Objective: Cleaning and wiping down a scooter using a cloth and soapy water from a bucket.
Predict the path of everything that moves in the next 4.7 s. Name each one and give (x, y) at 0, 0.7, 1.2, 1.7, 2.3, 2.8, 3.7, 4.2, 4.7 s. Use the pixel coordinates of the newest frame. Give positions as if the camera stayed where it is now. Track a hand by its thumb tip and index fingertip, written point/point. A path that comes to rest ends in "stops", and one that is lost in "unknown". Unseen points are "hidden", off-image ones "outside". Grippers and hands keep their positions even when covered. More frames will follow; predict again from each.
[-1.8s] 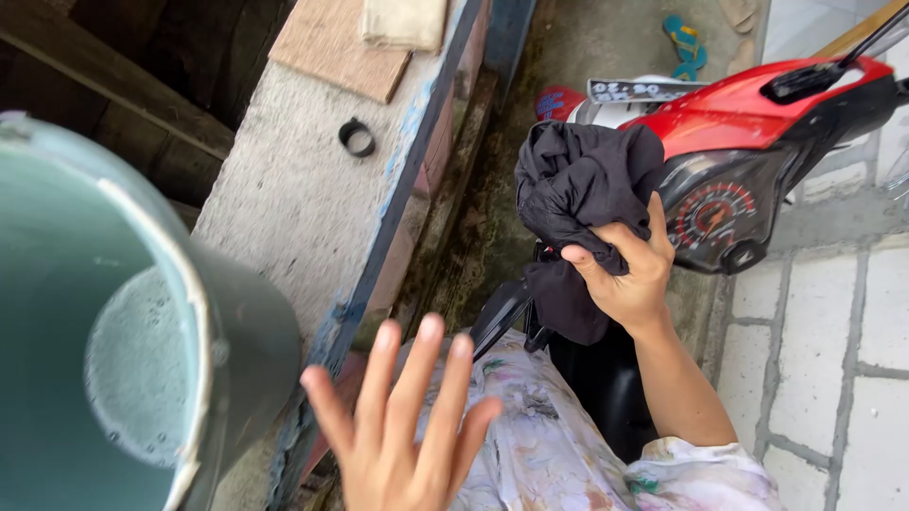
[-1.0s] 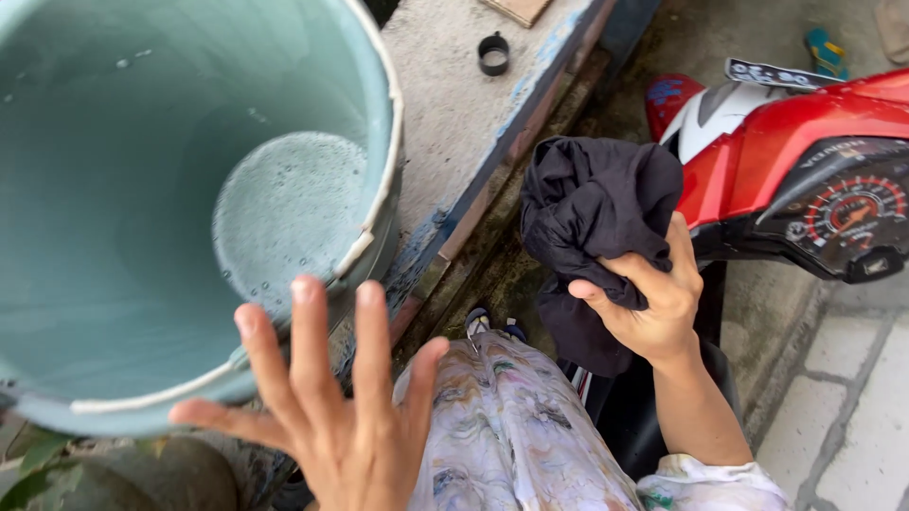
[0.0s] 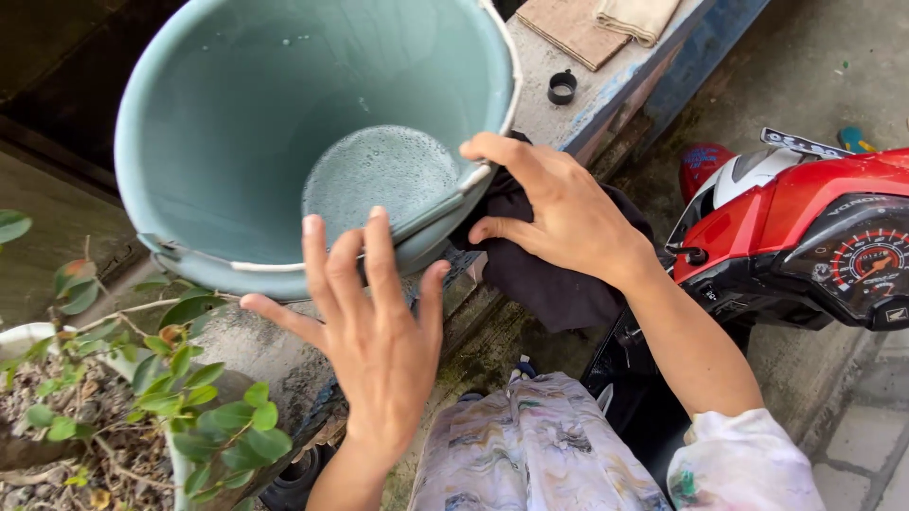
teal plastic bucket: (320, 142) (433, 126) (617, 163) (776, 388) outside outside outside stops
black cloth: (557, 270) (580, 331) (690, 485) outside outside outside outside outside outside
left hand: (440, 269)/(376, 218) (506, 291)/(475, 262) (646, 416)/(638, 377) outside outside outside outside outside outside
right hand: (468, 242)/(469, 142) (559, 234)/(575, 216) (767, 377)/(796, 391) outside outside outside outside outside outside

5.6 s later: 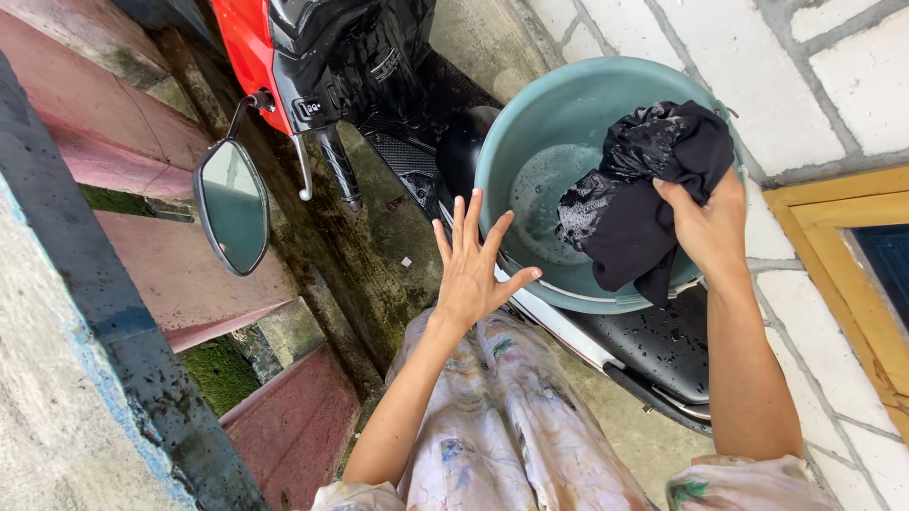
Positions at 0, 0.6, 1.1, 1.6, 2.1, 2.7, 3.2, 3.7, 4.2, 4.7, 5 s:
black cloth: (646, 192) (658, 169) (700, 174) (746, 197) (779, 241) (782, 314) (672, 285) (664, 292) (667, 283) stops
left hand: (541, 274)/(507, 215) (537, 257)/(497, 200) (553, 241)/(523, 194) (572, 262)/(547, 208) (604, 291)/(588, 233) (668, 336)/(661, 285) (658, 367)/(662, 343) (639, 362)/(632, 336) (612, 351)/(598, 322) (603, 359)/(590, 329) (594, 372)/(581, 341)
right hand: (663, 182)/(680, 153) (678, 165)/(702, 132) (716, 178)/(743, 143) (769, 197)/(800, 181) (843, 245)/(868, 226) (828, 317)/(844, 302) (684, 279)/(697, 250) (670, 282)/(694, 247) (649, 299)/(702, 248) (646, 321)/(699, 275) (645, 333)/(693, 290)

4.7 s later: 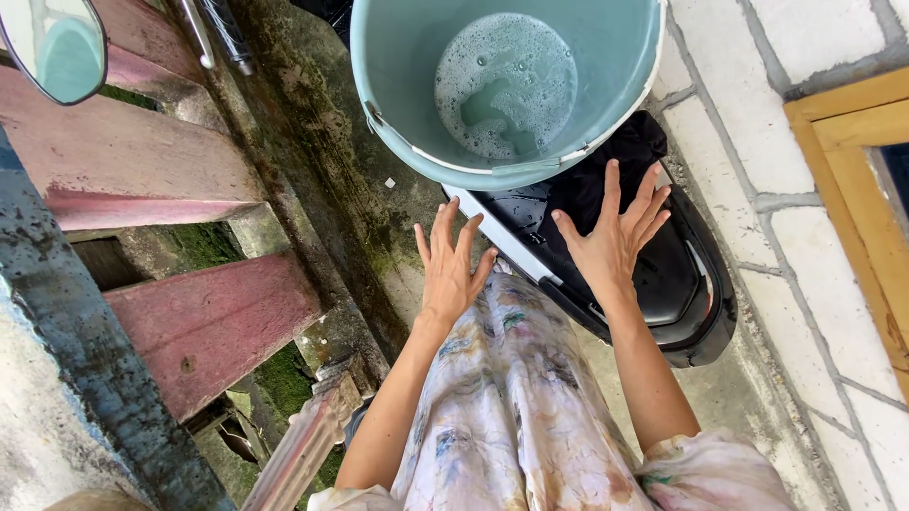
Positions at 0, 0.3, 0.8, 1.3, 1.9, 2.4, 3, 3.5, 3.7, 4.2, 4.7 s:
left hand: (494, 251)/(479, 216) (488, 267)/(476, 231) (515, 302)/(493, 278) (563, 352)/(539, 334) (581, 412)/(556, 398) (617, 438)/(590, 423) (634, 444)/(606, 436) (695, 404)/(665, 405) (724, 398)/(692, 402) (748, 404)/(716, 409) (764, 405)/(732, 407)
right hand: (555, 216)/(616, 160) (551, 228)/(603, 177) (575, 258)/(602, 204) (596, 295)/(598, 250) (616, 337)/(602, 304) (634, 372)/(617, 340) (641, 374)/(617, 346) (699, 359)/(665, 340) (719, 348)/(685, 333) (717, 345)/(684, 333) (715, 352)/(679, 333)

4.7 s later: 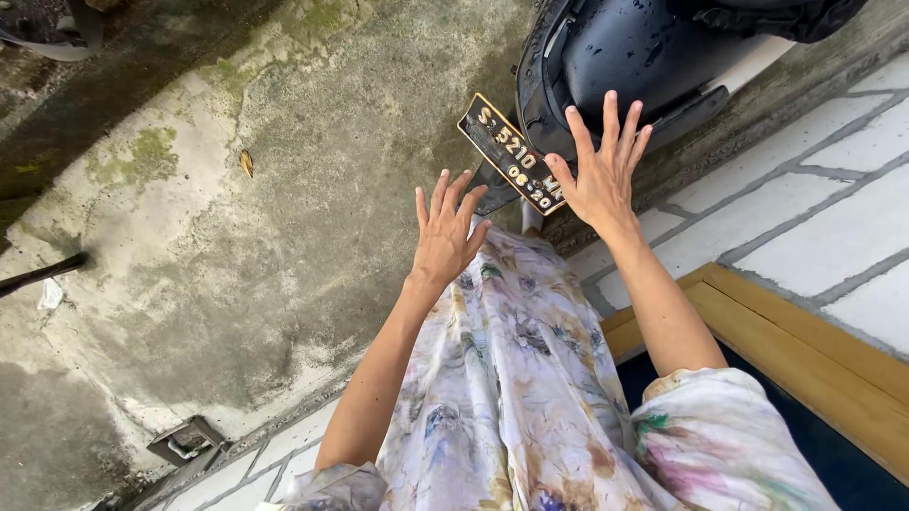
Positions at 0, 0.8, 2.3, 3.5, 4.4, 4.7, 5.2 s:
black cloth: (788, 14) (788, 14) (788, 14) outside outside outside outside
left hand: (486, 224)/(482, 188) (550, 190)/(544, 144) (691, 78)/(693, 17) (811, 11)/outside (765, 7)/outside (793, 9)/outside outside
right hand: (549, 155)/(571, 108) (580, 168)/(599, 113) outside outside (778, 28)/outside (807, 11)/outside outside

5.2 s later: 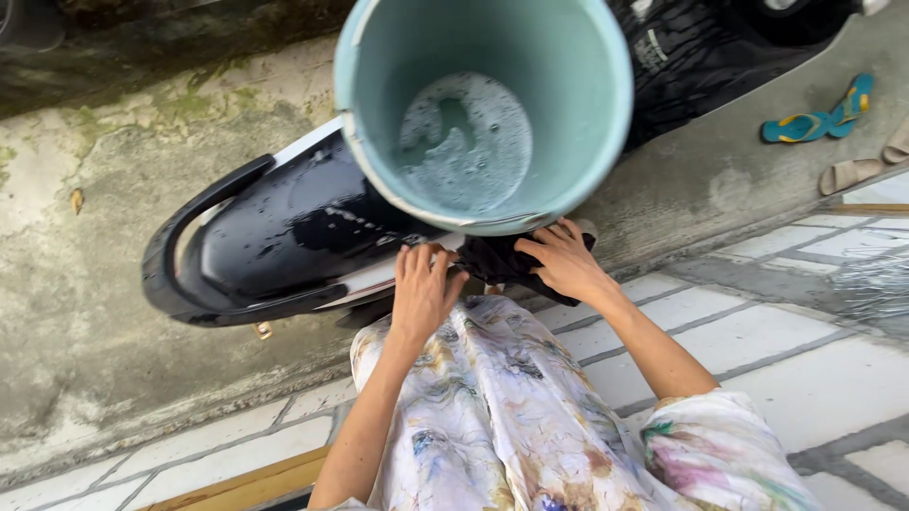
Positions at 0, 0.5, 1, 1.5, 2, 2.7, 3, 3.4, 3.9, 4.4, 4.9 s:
black cloth: (523, 261) (679, 181) (722, 166) (749, 163) (851, 121) outside outside outside outside outside outside
left hand: (465, 275)/(452, 254) (641, 252)/(651, 224) (666, 208)/(681, 172) (666, 227)/(683, 198) (730, 198)/(741, 167) (831, 130)/(838, 103) (834, 116)/(845, 85) (852, 92)/(870, 48) outside outside outside
right hand: (536, 271)/(519, 246) (696, 209)/(698, 178) (729, 196)/(752, 164) (744, 187)/(780, 166) (845, 140)/(876, 129) outside outside (881, 15)/outside (868, 12)/outside (896, 22)/outside (908, 5)/outside

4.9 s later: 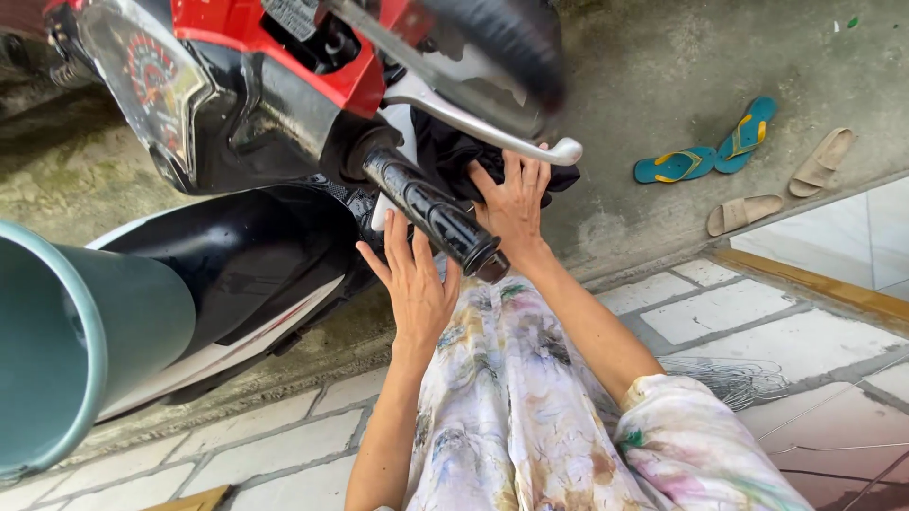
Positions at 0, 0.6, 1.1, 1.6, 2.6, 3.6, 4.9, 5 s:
black cloth: (483, 163) (526, 179) (551, 154) (488, 79) (467, 46) outside outside outside
left hand: (451, 256)/(421, 217) (440, 239)/(393, 199) (462, 260)/(457, 223) (532, 179)/(488, 133) (551, 134)/(498, 103) (544, 80)/(488, 68) (568, 74)/(505, 84) (581, 85)/(520, 97)
right hand: (473, 196)/(471, 160) (435, 190)/(454, 146) (567, 197)/(565, 169) (508, 131)/(498, 96) (484, 98)/(457, 50) outside (483, 6)/outside (487, 15)/outside

